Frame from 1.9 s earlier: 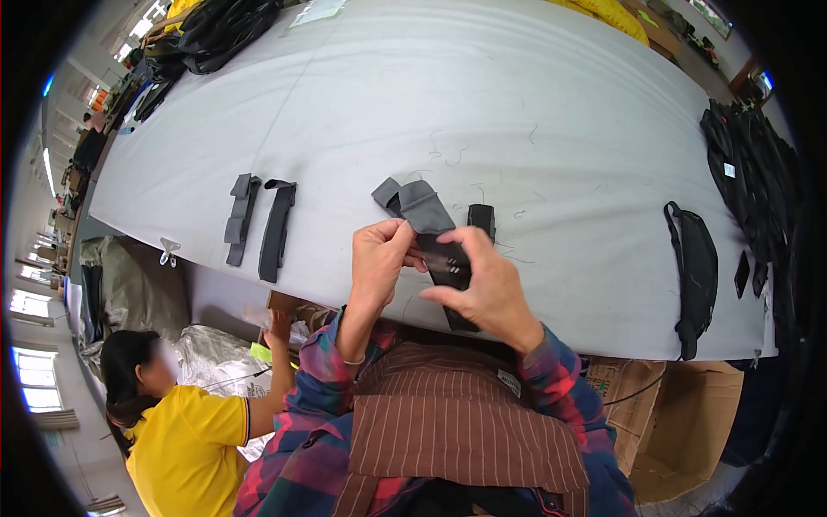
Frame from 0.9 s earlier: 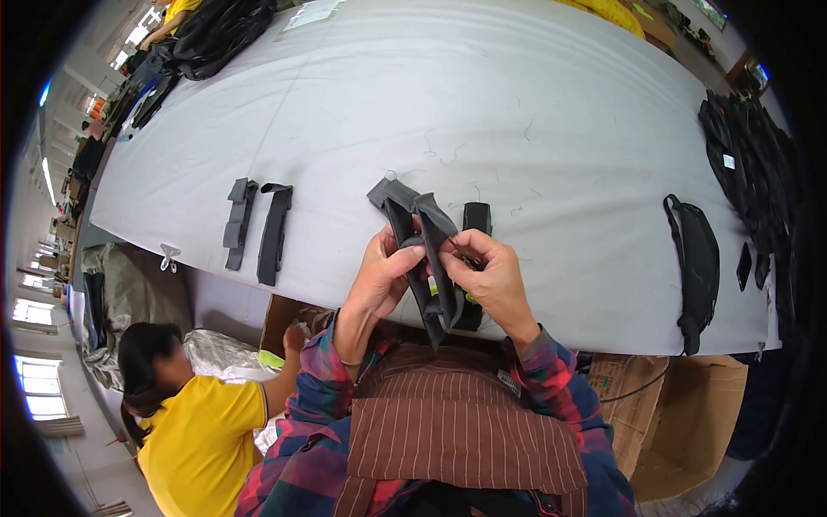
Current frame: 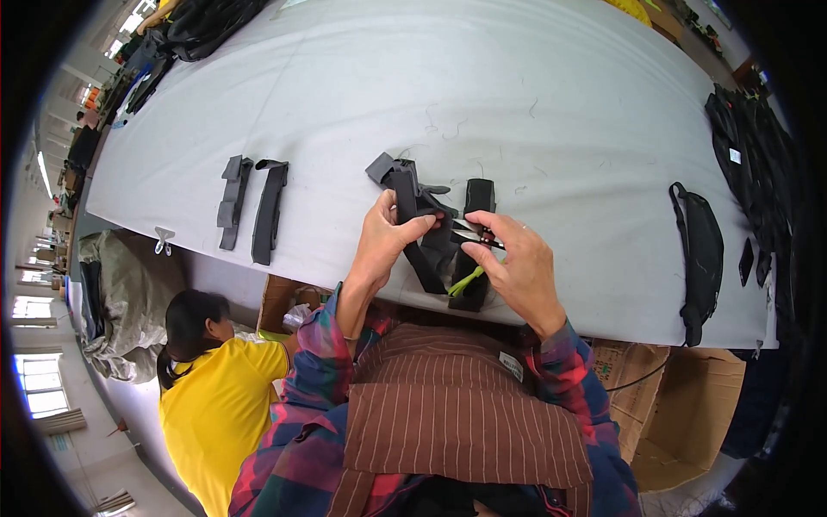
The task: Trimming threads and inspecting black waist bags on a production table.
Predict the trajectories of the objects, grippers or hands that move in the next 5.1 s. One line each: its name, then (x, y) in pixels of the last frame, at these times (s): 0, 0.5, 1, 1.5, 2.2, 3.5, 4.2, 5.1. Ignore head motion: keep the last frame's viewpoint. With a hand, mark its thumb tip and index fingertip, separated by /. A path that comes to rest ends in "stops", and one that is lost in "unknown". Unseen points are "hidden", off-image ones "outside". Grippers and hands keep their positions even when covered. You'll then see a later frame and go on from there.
black strap piece with grey loops: (421, 230) (426, 226) (426, 227) (419, 230) (414, 229) (412, 231) (385, 237) (264, 183)
thread snips with neon ribbon: (478, 237) (464, 241) (461, 245) hidden hidden hidden (480, 228) (525, 197)
left hand: (430, 217)/(421, 199) (438, 217)/(428, 198) (438, 219)/(430, 199) (427, 224)/(417, 202) (426, 228)/(413, 208) (420, 236)/(409, 208) (378, 215)/(372, 190) (352, 191)/(350, 169)
right hand: (471, 244)/(476, 224) (464, 250)/(467, 241) (469, 244)/(472, 245) (451, 256)/(456, 245) (447, 252)/(447, 250) (445, 255)/(447, 252) (480, 243)/(475, 225) (503, 209)/(510, 180)

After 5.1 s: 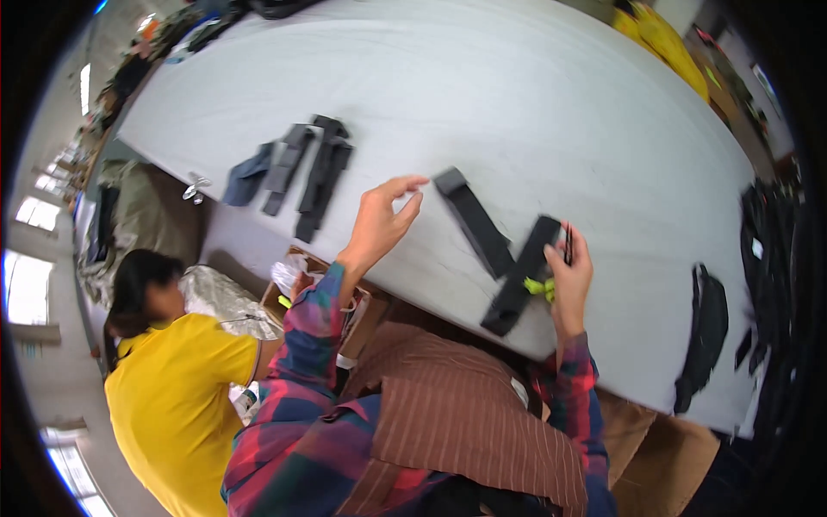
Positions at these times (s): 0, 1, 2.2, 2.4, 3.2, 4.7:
thread snips with neon ribbon: (569, 244) (608, 250) (617, 237) (607, 222) (598, 228) (602, 249)
black padded strap piece: (522, 275) (551, 281) (566, 267) (549, 271) (539, 278) (544, 276)
clear plastic bag: hidden (311, 307) (311, 307) (311, 307) (151, 195) (445, 89)
left hand: (413, 196)/(416, 174) (540, 281)/(555, 275) (352, 215)/(360, 194) (498, 271)/(509, 253) (197, 197)/(174, 172) (256, 167)/(235, 154)
right hand: (546, 250)/(558, 225) (579, 253)/(585, 226) (599, 230)/(592, 230) (592, 220)/(581, 217) (580, 228)/(576, 226) (583, 245)/(583, 241)

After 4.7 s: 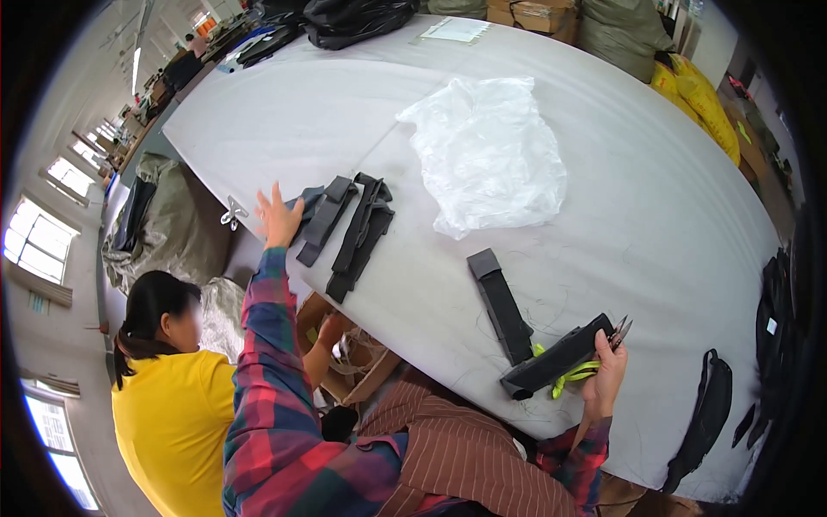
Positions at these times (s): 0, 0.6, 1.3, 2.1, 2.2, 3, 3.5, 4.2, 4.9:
thread snips with neon ribbon: (618, 335) (615, 334) (610, 339) (607, 329) (607, 330) (652, 333) (651, 352) (605, 348) (534, 345)
black padded strap piece: (558, 357) (568, 347) (564, 347) (563, 342) (563, 343) (588, 352) (577, 373) (530, 374) (496, 339)
blue-grey cloth: (305, 207) (414, 95) (481, 162) (534, 154) (536, 155) stops
clear plastic bag: (488, 155) (488, 155) (495, 226) (529, 217) (533, 214) (537, 208) stops
left hand: (298, 202)/(278, 184) (398, 97)/(397, 81) (500, 158)/(493, 167) (542, 150)/(536, 151) (551, 154)/(544, 155) (576, 369)/(588, 342) (556, 384)/(585, 365) (519, 371)/(545, 360) (479, 320)/(506, 342)
right hand: (601, 330)/(602, 325) (610, 327)/(610, 319) (606, 329)/(604, 324) (602, 325)/(602, 316) (602, 326)/(602, 316) (630, 326)/(640, 310) (633, 343)/(640, 324) (579, 343)/(585, 329) (534, 353)/(540, 336)

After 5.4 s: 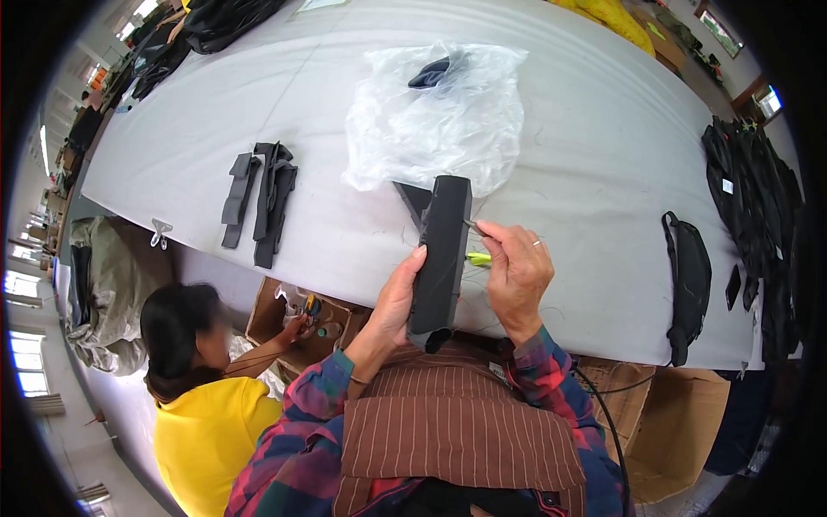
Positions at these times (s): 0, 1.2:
thread snips with neon ribbon: (479, 230) (450, 263)
black padded strap piece: (441, 261) (412, 241)
left hand: (416, 246)/(449, 259) (393, 218)/(420, 208)
right hand: (486, 238)/(485, 226) (459, 266)/(450, 255)

